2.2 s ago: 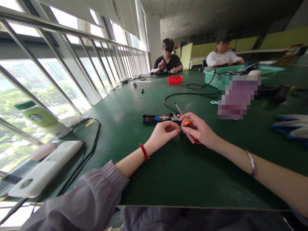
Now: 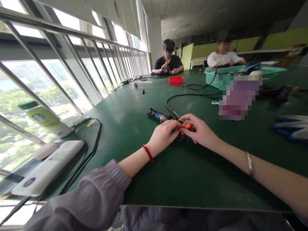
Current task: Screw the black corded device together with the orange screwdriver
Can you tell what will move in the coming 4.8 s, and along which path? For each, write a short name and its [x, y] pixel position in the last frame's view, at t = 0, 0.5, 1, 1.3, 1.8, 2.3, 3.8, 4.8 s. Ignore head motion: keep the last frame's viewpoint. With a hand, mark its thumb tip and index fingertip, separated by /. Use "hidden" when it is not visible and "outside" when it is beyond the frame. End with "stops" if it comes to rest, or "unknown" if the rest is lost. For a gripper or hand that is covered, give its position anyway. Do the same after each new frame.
orange and black screwdriver: [187, 125] [192, 121] [189, 120] [190, 117] [188, 113] [192, 120] [189, 116] [189, 119]
black corded device: [167, 120] [167, 121] [167, 121] [166, 121] [164, 121] [158, 122] stops
left hand: [180, 131]/[183, 130] [172, 122]/[173, 123] [172, 124]/[173, 124] [172, 125]/[174, 125] [167, 127]/[163, 114] [168, 128]/[157, 121] [166, 122]/[157, 120] [165, 124]/[157, 120]
right hand: [180, 129]/[180, 122] [191, 124]/[191, 117] [188, 125]/[184, 118] [190, 120]/[188, 111] [193, 120]/[187, 112] [197, 117]/[196, 122] [195, 120]/[194, 109] [197, 123]/[195, 110]

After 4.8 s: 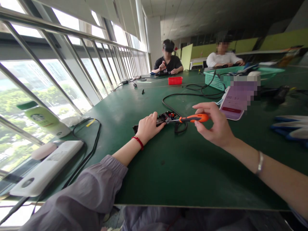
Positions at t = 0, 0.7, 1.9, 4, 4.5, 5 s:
orange and black screwdriver: [187, 119] [187, 122] [187, 123] [176, 101] stops
right hand: [195, 122]/[193, 110] [192, 123]/[190, 115] [190, 125]/[187, 116] [177, 90]/[179, 94] [172, 96]/[175, 96] [177, 95]/[174, 92]

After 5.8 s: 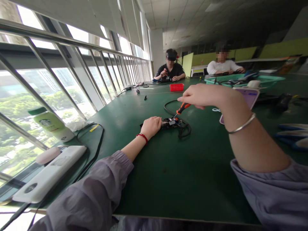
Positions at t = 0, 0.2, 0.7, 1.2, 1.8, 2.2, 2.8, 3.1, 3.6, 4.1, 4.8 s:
right hand: [178, 102]/[187, 107] [179, 101]/[178, 100] [182, 105]/[181, 100] [179, 106]/[178, 102] [180, 106]/[179, 103] [172, 109]/[174, 107] [175, 103]/[173, 104] [175, 101]/[181, 107] [178, 108]/[178, 108] [176, 107]/[175, 101] [175, 101]/[179, 96]

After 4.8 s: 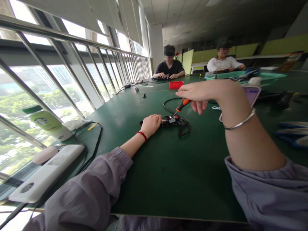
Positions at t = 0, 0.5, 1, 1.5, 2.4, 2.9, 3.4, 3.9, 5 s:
orange and black screwdriver: [180, 107] [181, 107] [182, 105] [179, 106] [178, 106] [179, 106] [187, 107] stops
right hand: [174, 99]/[178, 93] [174, 99]/[177, 98] [176, 95]/[179, 96] [175, 97]/[177, 98] [176, 104]/[170, 95] [177, 105]/[173, 98] [187, 106]/[189, 108] [186, 107]/[191, 109] [185, 106]/[193, 108]

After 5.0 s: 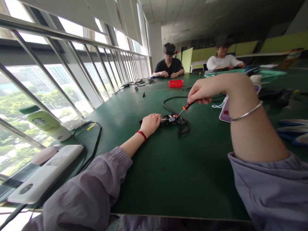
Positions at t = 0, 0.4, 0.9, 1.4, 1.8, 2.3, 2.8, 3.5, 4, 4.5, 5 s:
right hand: [185, 104]/[193, 107] [185, 104]/[190, 106] [182, 105]/[182, 101] [182, 104]/[180, 101] [178, 98]/[182, 101] [181, 101]/[179, 98] [179, 96]/[185, 100] [177, 97]/[182, 98] [177, 95]/[180, 99] [183, 102]/[182, 99] [180, 102]/[180, 95]

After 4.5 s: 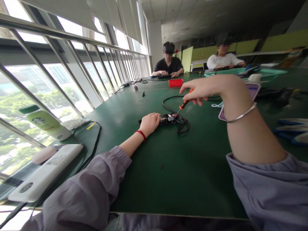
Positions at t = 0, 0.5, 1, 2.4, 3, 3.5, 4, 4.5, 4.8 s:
right hand: [181, 101]/[181, 98] [179, 101]/[179, 95] [177, 92]/[184, 97] [181, 96]/[180, 96] [181, 97]/[176, 96] [179, 99]/[173, 97] [178, 103]/[170, 98] [179, 101]/[172, 98] [179, 97]/[177, 98]

